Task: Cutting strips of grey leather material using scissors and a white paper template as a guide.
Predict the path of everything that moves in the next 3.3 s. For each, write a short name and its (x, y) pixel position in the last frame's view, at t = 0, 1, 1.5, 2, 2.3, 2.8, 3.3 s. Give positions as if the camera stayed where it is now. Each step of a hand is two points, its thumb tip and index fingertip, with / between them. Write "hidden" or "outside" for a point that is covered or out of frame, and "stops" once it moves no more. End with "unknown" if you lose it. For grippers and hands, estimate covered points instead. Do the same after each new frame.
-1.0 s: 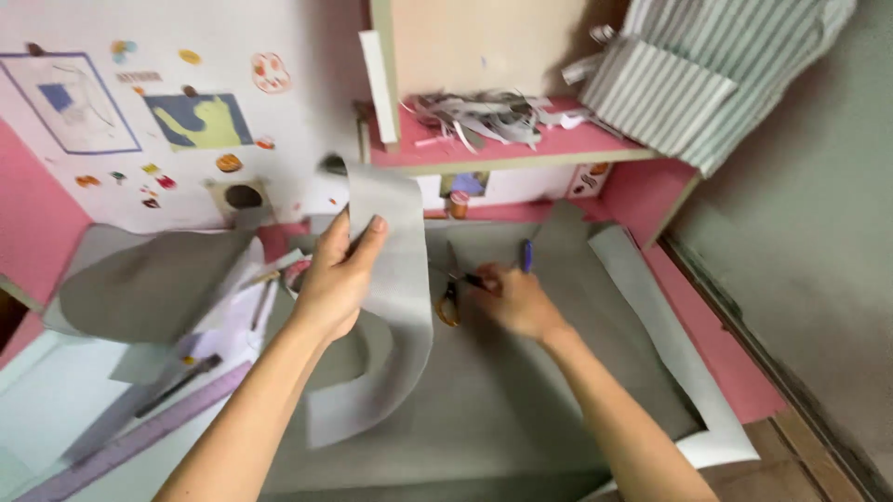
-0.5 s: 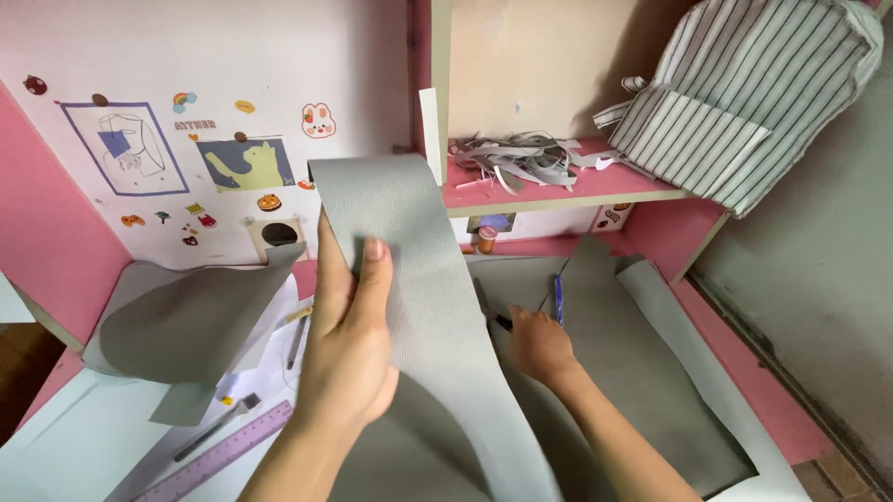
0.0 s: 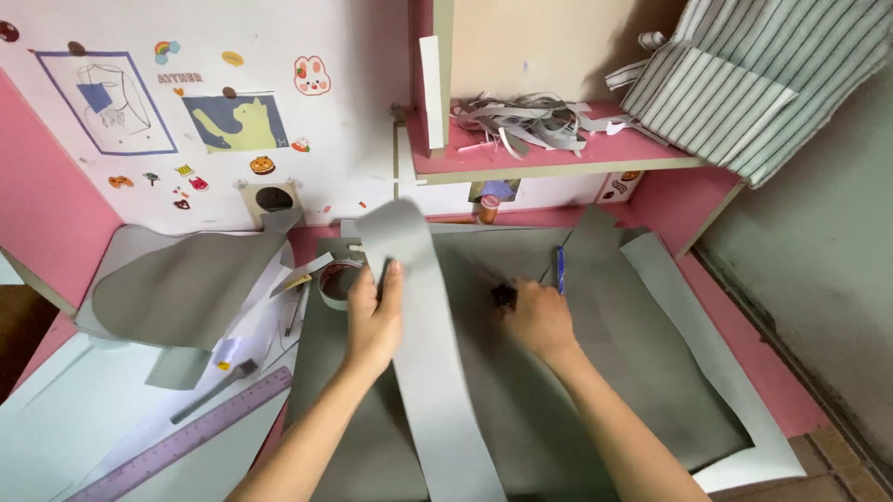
long grey leather strip: (430, 356) (404, 335) stops
orange-handled scissors: (502, 294) (435, 326) (429, 329) stops
left hand: (393, 266)/(392, 279) (381, 275)/(364, 262) (381, 275)/(367, 269) (377, 274)/(360, 264) (374, 273)/(355, 261) stops
right hand: (509, 312)/(513, 289) (431, 347)/(424, 315) (425, 352)/(422, 316) (432, 352)/(424, 317) (425, 355)/(421, 319) stops

